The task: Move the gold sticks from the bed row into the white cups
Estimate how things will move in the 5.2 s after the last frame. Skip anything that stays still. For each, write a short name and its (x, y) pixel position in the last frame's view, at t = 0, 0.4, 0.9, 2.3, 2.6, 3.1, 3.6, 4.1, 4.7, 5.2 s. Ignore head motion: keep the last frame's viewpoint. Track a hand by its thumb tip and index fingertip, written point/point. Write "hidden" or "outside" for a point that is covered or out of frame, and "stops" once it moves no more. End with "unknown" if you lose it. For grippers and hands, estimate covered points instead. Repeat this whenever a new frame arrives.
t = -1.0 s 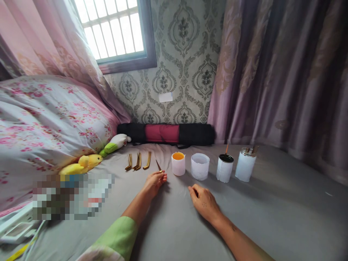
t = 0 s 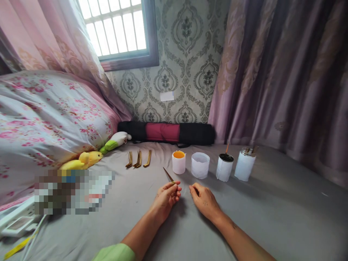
gold stick: (169, 176) (169, 176) (169, 170) (189, 172) (192, 173) (193, 180) (194, 182) stops
left hand: (179, 186)/(180, 182) (180, 186)/(181, 185) (178, 187)/(180, 185) (175, 194)/(182, 191) (175, 196)/(182, 192) (175, 198)/(183, 195) (176, 197)/(181, 198) (176, 195)/(181, 195) (177, 189)/(180, 191) (181, 191)/(185, 195)
right hand: (192, 187)/(192, 194) (192, 187)/(190, 193) (194, 187)/(190, 190) (188, 189)/(186, 185) (186, 189)/(185, 184) (189, 185)/(187, 183) (190, 183)/(187, 185) (192, 182)/(188, 184) stops

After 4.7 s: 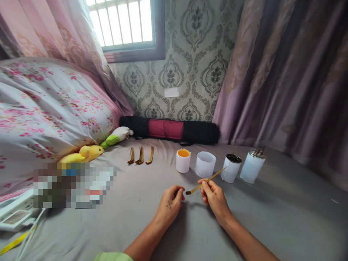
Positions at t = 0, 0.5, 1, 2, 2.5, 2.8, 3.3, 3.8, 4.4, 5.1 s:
gold stick: (206, 181) (204, 181) (203, 184) (206, 187) (205, 189) (205, 188) (206, 188) (204, 190) (214, 185) (243, 177)
left hand: (184, 189)/(187, 192) (188, 192)/(191, 196) (192, 201)/(194, 201) (195, 205)/(197, 203) (194, 205)/(195, 202) (194, 204)/(195, 202) (193, 203)/(194, 201) (193, 202)/(193, 201) (188, 199)/(190, 197) (187, 198)/(188, 196)
right hand: (203, 181)/(199, 183) (202, 182)/(198, 184) (203, 183)/(200, 187) (216, 170)/(211, 174) (222, 164)/(218, 168) (225, 164)/(221, 168) (226, 166)/(223, 170) (227, 167)/(224, 172) (238, 166)/(234, 170) (275, 160)/(270, 164)

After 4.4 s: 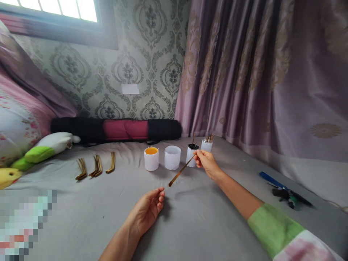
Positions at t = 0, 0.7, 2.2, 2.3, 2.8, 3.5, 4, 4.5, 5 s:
gold stick: (182, 170) (200, 158) (205, 134) (204, 135) (201, 136) (197, 139) (196, 141) stops
right hand: (196, 150)/(195, 154) (217, 140)/(215, 144) (215, 117)/(212, 121) (214, 118)/(211, 122) (206, 125)/(203, 127) (199, 133)/(196, 136) (198, 134)/(194, 138) stops

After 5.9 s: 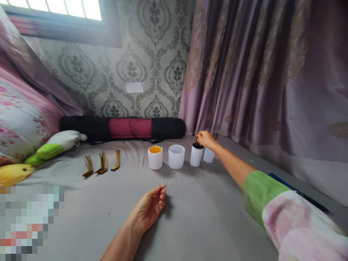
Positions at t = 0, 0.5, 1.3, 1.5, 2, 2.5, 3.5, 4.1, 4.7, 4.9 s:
right hand: (198, 136)/(196, 139) (197, 136)/(197, 138) (198, 135)/(196, 136) (199, 135)/(196, 135) (199, 135)/(196, 134) (200, 137)/(196, 135) (205, 132)/(203, 134) (205, 138)/(202, 144) (188, 157)/(186, 164) (180, 164)/(178, 171)

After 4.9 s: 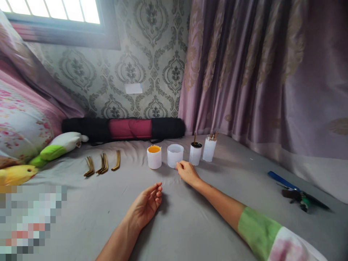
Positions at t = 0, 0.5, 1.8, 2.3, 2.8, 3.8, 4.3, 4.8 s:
left hand: (159, 186)/(160, 184) (158, 185)/(159, 182) (133, 170)/(131, 170) unknown
right hand: (178, 163)/(177, 170) (173, 169)/(172, 175) stops

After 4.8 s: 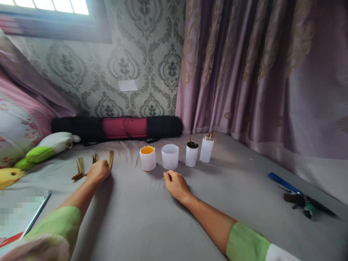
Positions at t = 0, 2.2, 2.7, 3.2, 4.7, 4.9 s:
gold stick: hidden (114, 159) (117, 160) (120, 162) (139, 171) (141, 172)
left hand: (109, 168)/(109, 168) (116, 163)/(115, 163) (120, 164)/(119, 164) (124, 169)/(126, 164) (148, 183)/(148, 178) (150, 185)/(150, 180)

